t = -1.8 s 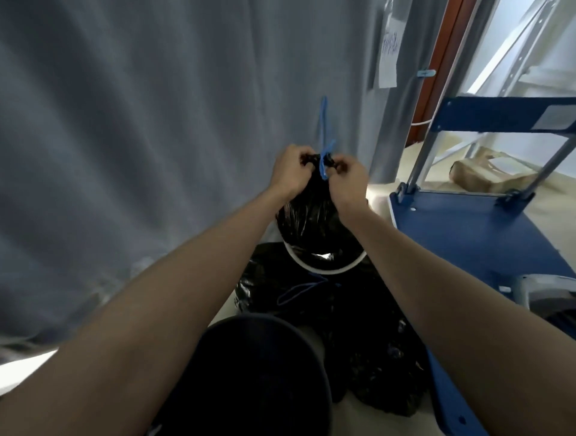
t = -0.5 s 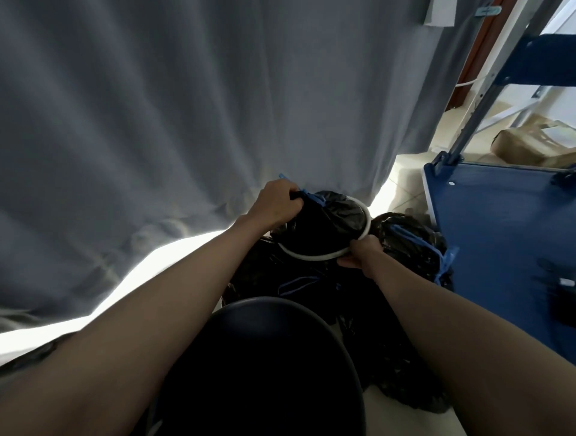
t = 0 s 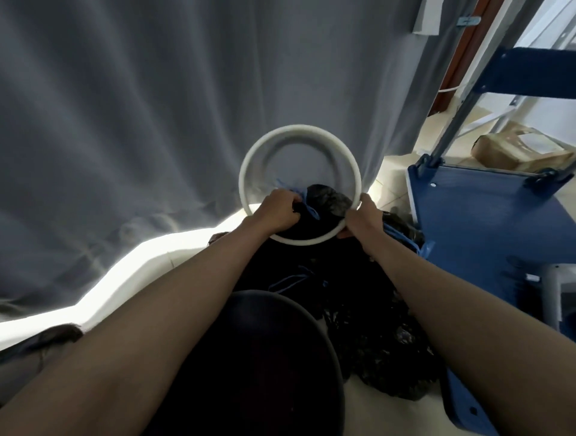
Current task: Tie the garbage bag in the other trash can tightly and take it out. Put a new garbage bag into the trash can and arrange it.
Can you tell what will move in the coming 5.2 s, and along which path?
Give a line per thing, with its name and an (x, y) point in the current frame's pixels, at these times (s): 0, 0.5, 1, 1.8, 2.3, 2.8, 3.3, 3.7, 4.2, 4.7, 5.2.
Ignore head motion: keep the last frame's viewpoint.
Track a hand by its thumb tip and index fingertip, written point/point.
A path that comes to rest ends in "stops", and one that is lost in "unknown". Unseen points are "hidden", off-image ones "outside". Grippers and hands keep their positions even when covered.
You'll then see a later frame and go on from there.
full black garbage bag with blue drawstring: (315, 216) (299, 228) stops
white trash can rim ring: (300, 185) (229, 279) outside (231, 398) (228, 385) (227, 376) stops
dark gray round trash can: (252, 369) (252, 369) (252, 369) (248, 366) (237, 374) stops
new empty black garbage bag: (387, 346) (387, 346) (387, 346) (387, 346) (387, 346) (380, 348) (389, 331) (346, 288) (260, 286) (269, 311) (255, 308)
left hand: (294, 214)/(298, 210) (164, 201)/(150, 179) (158, 370)/(148, 369) (143, 352)/(149, 330) (273, 306)/(268, 282) (333, 328)/(331, 332) (401, 336)/(382, 277) (245, 203)/(234, 220) (127, 270)/(112, 228) (221, 363)/(223, 316) (181, 297)/(186, 304)
right hand: (352, 213)/(351, 202) (340, 243)/(331, 250) (343, 414)/(354, 356) (323, 366)/(331, 365) (395, 350)/(391, 366) (407, 368)/(414, 347) (393, 291)/(391, 284) (393, 245)/(366, 227) (371, 276)/(366, 260) (270, 280)/(262, 288) (287, 289)/(264, 265)

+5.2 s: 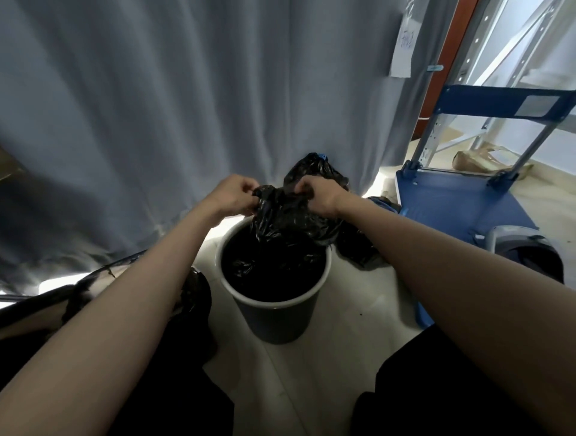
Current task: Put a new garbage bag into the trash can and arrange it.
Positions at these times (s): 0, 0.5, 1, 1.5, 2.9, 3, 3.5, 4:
new empty black garbage bag: (288, 232) (283, 239) (287, 258) (276, 249) (272, 250) (273, 251) (273, 245) (270, 251)
left hand: (256, 204)/(261, 202) (241, 224)/(255, 229) (279, 206)/(275, 180) (238, 209)/(232, 203) (226, 227)/(232, 228) (222, 225)/(228, 223) (215, 238)/(228, 239) (209, 254)/(205, 253)
right hand: (311, 202)/(297, 193) (295, 204)/(282, 188) (279, 198)/(287, 207) (319, 207)/(323, 208) (314, 225)/(315, 231) (316, 225)/(317, 231) (316, 230)/(320, 233) (327, 241)/(333, 247)

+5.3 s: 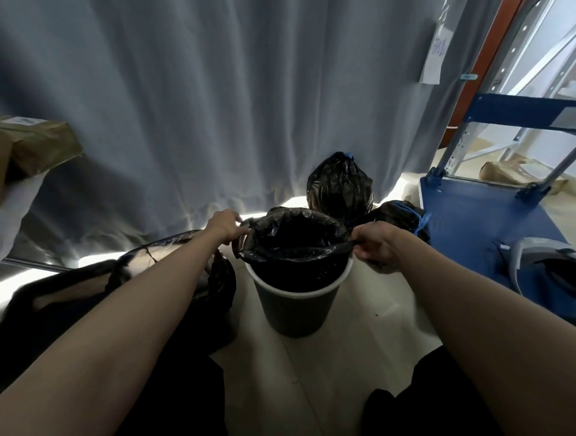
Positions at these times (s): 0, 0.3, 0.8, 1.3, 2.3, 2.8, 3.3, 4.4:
new empty black garbage bag: (294, 241) (295, 240) (297, 243) (295, 249) (299, 254) (299, 253) (298, 253) (301, 256)
left hand: (251, 230)/(242, 223) (250, 229)/(241, 231) (235, 245)/(238, 241) (241, 262)/(245, 269) (250, 295)/(254, 289) (240, 270)/(243, 258) (245, 239)/(242, 241) (266, 237)/(261, 233)
right hand: (351, 241)/(351, 236) (352, 238)/(352, 231) (356, 251)/(355, 249) (344, 271)/(349, 272) (344, 297)/(340, 292) (352, 269)/(348, 269) (356, 249)/(354, 250) (354, 237)/(357, 227)

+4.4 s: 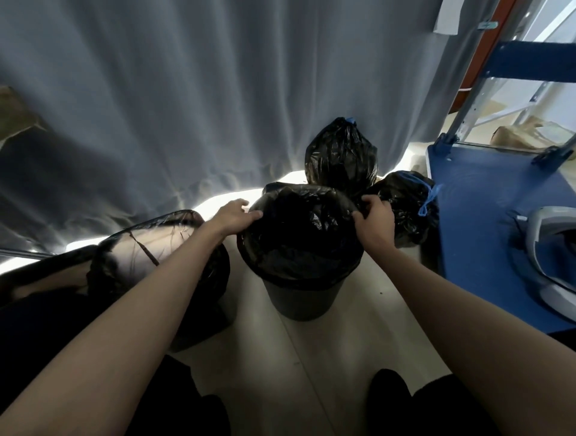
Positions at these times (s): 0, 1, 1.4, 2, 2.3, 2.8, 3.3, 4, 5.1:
dark gray round trash can: (301, 257) (302, 260) (303, 263) (306, 269) (309, 266) (307, 269) (312, 269) (313, 265) (265, 233)
new empty black garbage bag: (300, 236) (303, 236) (304, 244) (308, 252) (310, 248) (308, 249) (314, 245) (315, 241) (264, 212)
left hand: (260, 216)/(254, 211) (275, 218)/(280, 202) (255, 213)/(260, 211) (282, 206)/(274, 199) (276, 209)/(275, 200) (255, 249)/(249, 244) (279, 262)/(268, 261) (269, 247)/(256, 236) (220, 219)/(207, 201)
right hand: (357, 212)/(361, 201) (348, 221)/(344, 210) (359, 219)/(349, 206) (358, 228)/(359, 220) (363, 226)/(361, 218) (355, 261)/(364, 261) (353, 267)/(356, 272) (357, 244)/(366, 251) (308, 217)/(316, 212)

